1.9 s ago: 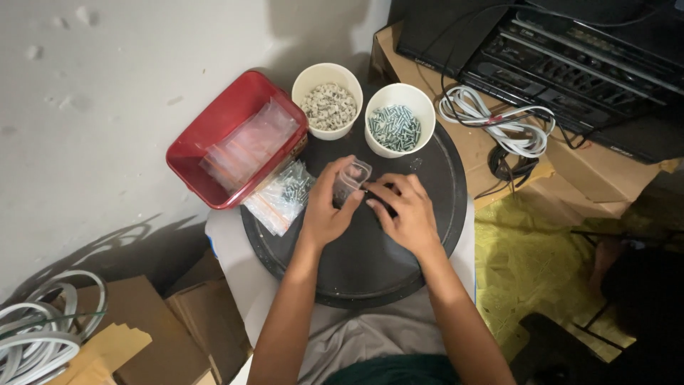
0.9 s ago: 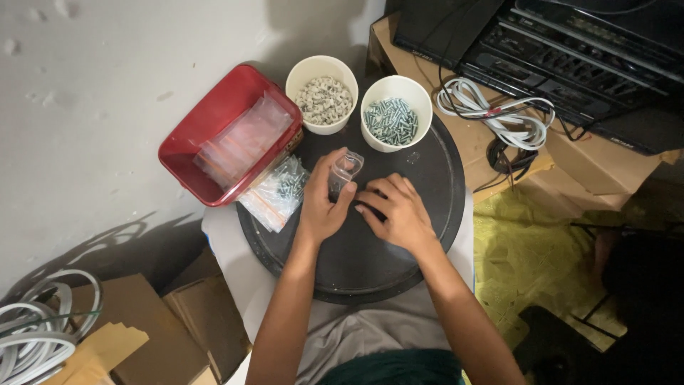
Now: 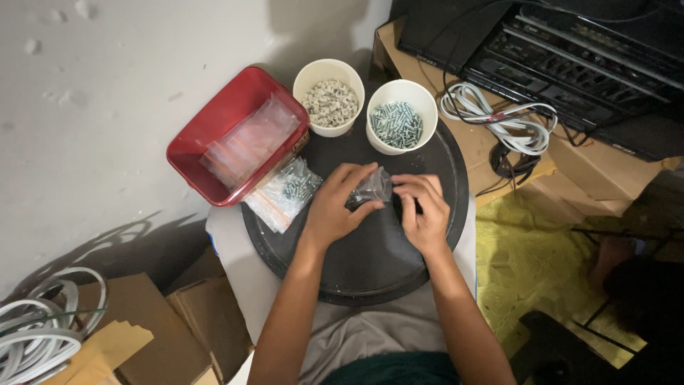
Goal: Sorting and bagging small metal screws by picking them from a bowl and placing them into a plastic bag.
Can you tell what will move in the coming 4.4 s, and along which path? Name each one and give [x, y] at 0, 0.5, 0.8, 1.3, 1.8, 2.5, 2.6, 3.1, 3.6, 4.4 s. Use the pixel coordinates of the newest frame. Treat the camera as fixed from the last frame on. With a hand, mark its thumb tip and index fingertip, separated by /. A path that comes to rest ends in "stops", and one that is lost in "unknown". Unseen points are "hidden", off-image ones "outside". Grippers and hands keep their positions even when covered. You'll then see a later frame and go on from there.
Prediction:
left hand: [384, 202]/[377, 165] [363, 204]/[373, 165] [355, 202]/[381, 172] [373, 196]/[371, 169] [377, 195]/[375, 173] [366, 175]/[369, 185] [369, 173]/[371, 182] [367, 174]/[368, 178] [379, 184]/[374, 178] [378, 181]/[375, 180]
right hand: [404, 187]/[393, 188] [389, 188]/[388, 177] [374, 185]/[369, 181] [382, 179]/[383, 174] [389, 180]/[386, 182] [394, 174]/[387, 179] [395, 174]/[388, 176] [395, 174]/[390, 177] [388, 180]/[389, 180] [388, 179]/[387, 178]

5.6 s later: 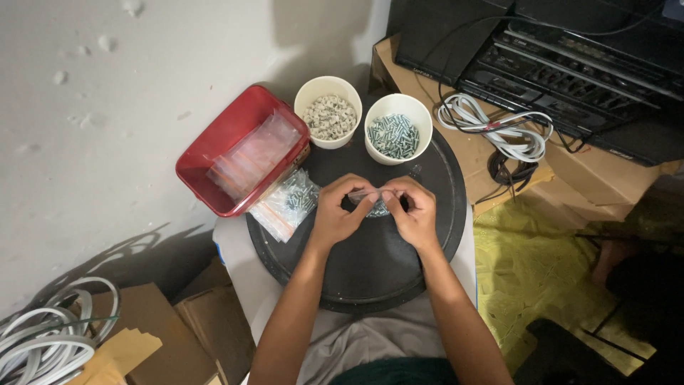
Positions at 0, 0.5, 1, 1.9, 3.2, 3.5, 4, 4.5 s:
small clear zip bag of screws: [375, 201] [370, 199] [355, 209] [285, 201] stops
left hand: [377, 193]/[378, 192] [367, 187]/[371, 189] [335, 205]/[338, 207] [306, 226]/[273, 200] [299, 226]/[273, 205] [286, 223]/[279, 207] [288, 222]/[280, 210] [293, 225]/[280, 212]
right hand: [382, 189]/[380, 188] [369, 201]/[376, 189] [365, 212]/[376, 192] [307, 193]/[304, 175] [313, 208]/[303, 173] [309, 193]/[298, 174] [307, 207]/[301, 179] [308, 201]/[299, 181]

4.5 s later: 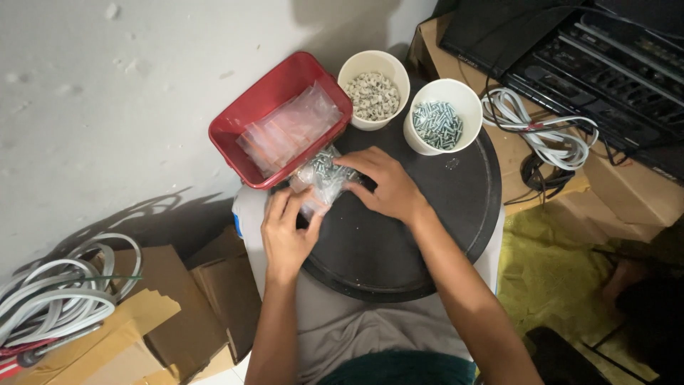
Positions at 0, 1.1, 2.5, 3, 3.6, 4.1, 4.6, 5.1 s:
left hand: [322, 205]/[311, 190] [331, 204]/[325, 189] [333, 208]/[324, 192] [333, 205]/[323, 189] [325, 200]/[326, 187] [335, 209]/[325, 191] [328, 205]/[328, 182] [335, 207]/[326, 180]
right hand: [342, 182]/[335, 160] [335, 192]/[336, 157] [340, 161]/[339, 151] [345, 176]/[331, 156] [354, 179]/[342, 163] [347, 183]/[337, 160] [349, 191]/[340, 157] [348, 184]/[339, 158]

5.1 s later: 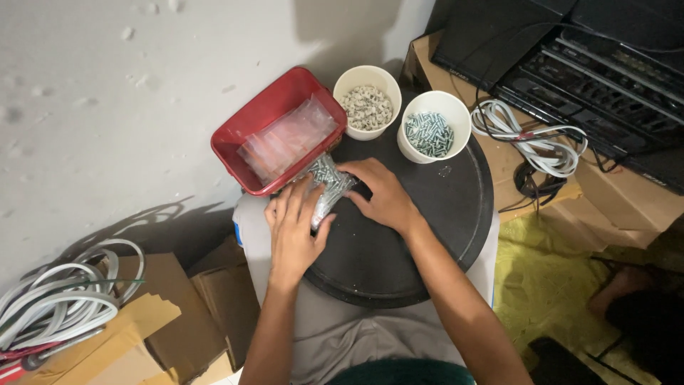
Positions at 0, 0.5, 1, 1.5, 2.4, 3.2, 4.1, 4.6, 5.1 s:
handful of small metal screws: hidden hidden hidden hidden hidden hidden [423, 129] [432, 120] [441, 115]
left hand: [332, 213]/[324, 186] [332, 212]/[326, 187] [330, 209]/[329, 186] [354, 224]/[356, 208] [398, 197]/[403, 176] [398, 196]/[399, 185] [397, 196]/[399, 191] stops
right hand: [345, 191]/[336, 166] [342, 196]/[339, 160] [344, 173]/[346, 174] [434, 144]/[428, 149] [425, 149]/[415, 137] [419, 134]/[412, 128] [413, 135]/[407, 133] [419, 123]/[414, 116] [430, 123]/[422, 109]

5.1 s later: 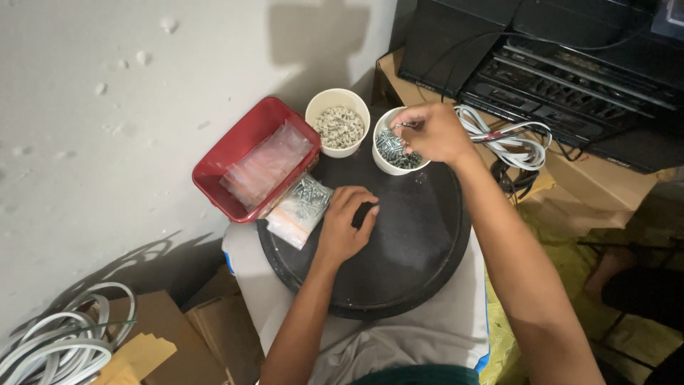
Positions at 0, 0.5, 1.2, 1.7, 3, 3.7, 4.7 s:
handful of small metal screws: [407, 126] [391, 195] [392, 202] [394, 197] stops
left hand: [375, 205]/[376, 203] [344, 205]/[358, 203] [351, 205]/[364, 200] [354, 205]/[365, 198] [358, 205]/[368, 201] [343, 211]/[358, 211] [339, 201]/[354, 205]
right hand: [399, 134]/[390, 123] [384, 199]/[373, 192] [381, 199]/[379, 197] [414, 184]/[414, 185] [429, 222]/[419, 222] [365, 222]/[360, 224] [375, 219]/[375, 217]

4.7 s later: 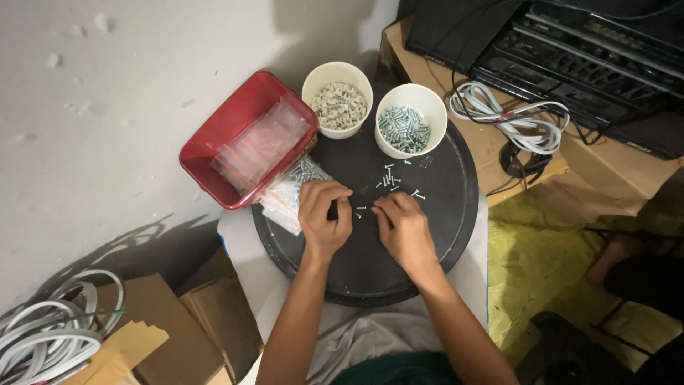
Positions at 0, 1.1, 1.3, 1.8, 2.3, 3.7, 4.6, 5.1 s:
right hand: [375, 206]/[375, 204] [377, 209]/[371, 203] [391, 200]/[389, 191] [387, 194]/[383, 189] [386, 196]/[384, 188] [396, 186]/[399, 175] [422, 201]/[419, 185] [405, 189]/[401, 176]

